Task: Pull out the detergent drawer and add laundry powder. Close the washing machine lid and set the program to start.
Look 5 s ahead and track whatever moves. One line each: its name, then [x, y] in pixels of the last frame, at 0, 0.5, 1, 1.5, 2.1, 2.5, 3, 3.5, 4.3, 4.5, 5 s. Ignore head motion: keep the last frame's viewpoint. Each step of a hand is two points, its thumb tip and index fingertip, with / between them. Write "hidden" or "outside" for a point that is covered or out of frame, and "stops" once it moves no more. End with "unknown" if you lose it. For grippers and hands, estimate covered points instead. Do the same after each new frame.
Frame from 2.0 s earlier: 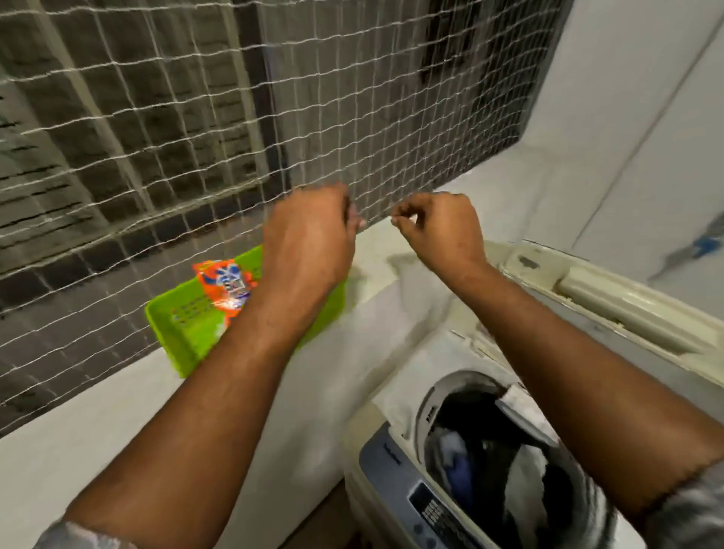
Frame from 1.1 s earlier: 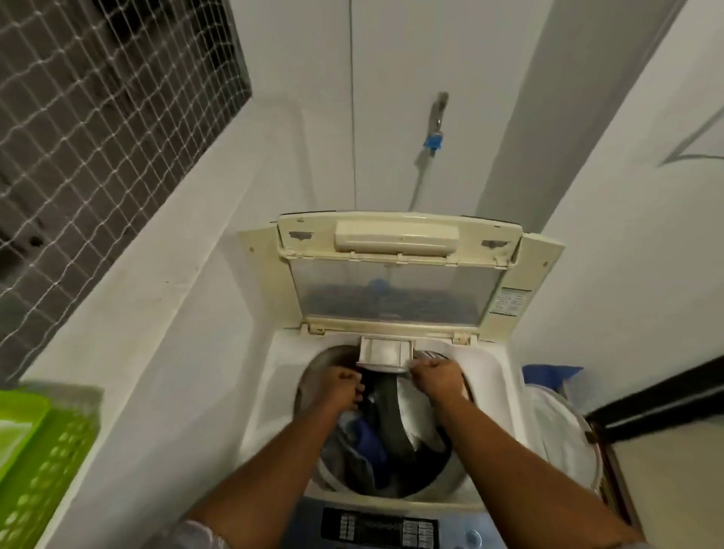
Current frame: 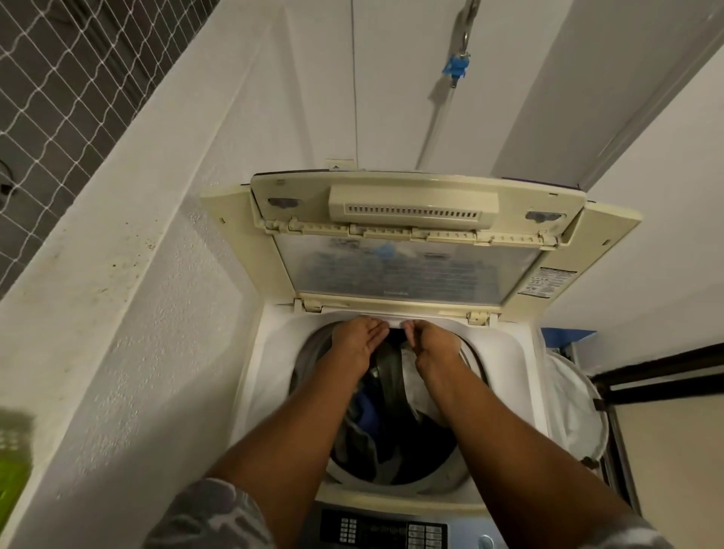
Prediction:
folding washing machine lid: [409, 249] [409, 249] [409, 249] [407, 260] [392, 319] [394, 398] [389, 395] stops
left hand: [373, 324]/[379, 323] [376, 325]/[384, 325] [334, 293]/[342, 298] [359, 170]/[346, 143] [342, 292]/[354, 267] [330, 492]/[342, 474] [336, 502]/[343, 497] [345, 500]/[348, 481] [362, 514]/[370, 490] [359, 521]/[367, 500] [364, 507]/[362, 502]
right hand: [413, 330]/[412, 324] [407, 335]/[408, 330] [422, 299]/[419, 308] [464, 159]/[471, 148] [459, 306]/[452, 277] [434, 515]/[431, 487] [426, 509]/[414, 489] [429, 505]/[422, 493] outside/[522, 545] outside outside/[492, 547]

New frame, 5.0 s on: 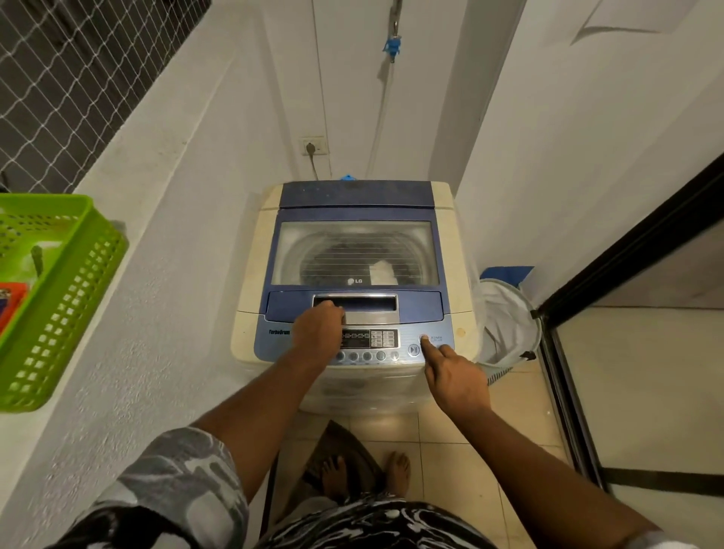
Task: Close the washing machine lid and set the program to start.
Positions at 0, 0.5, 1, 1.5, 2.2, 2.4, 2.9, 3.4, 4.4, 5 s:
left hand: [339, 315]/[337, 317] [335, 333]/[338, 313] [328, 340]/[335, 310] [328, 318]/[324, 308] [324, 317]/[326, 311] [325, 315]/[326, 310] [322, 317]/[327, 308] [316, 320]/[328, 303] stops
right hand: [430, 360]/[427, 335] [432, 359]/[430, 335] [426, 367]/[424, 342] [395, 362]/[394, 336] [363, 390]/[357, 361] [355, 393]/[350, 365] [344, 391]/[339, 363] [357, 388]/[354, 360] [351, 380]/[342, 352] [353, 384]/[341, 349]

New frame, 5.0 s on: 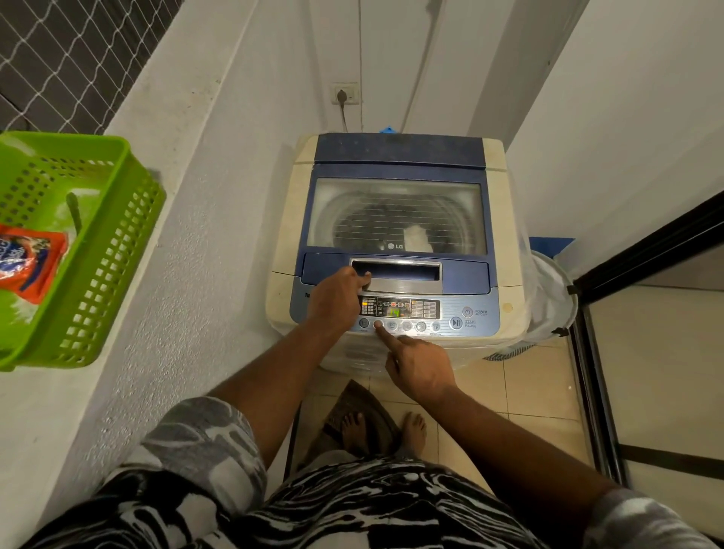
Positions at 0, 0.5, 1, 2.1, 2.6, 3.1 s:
left hand: [356, 283]/[366, 267] [358, 286]/[366, 268] [361, 290]/[366, 268] [372, 290]/[376, 273] stops
right hand: [392, 354]/[380, 317] [409, 358]/[399, 322] [433, 360]/[426, 324] [461, 358]/[460, 323] [459, 351]/[459, 327] [460, 363]/[465, 321]

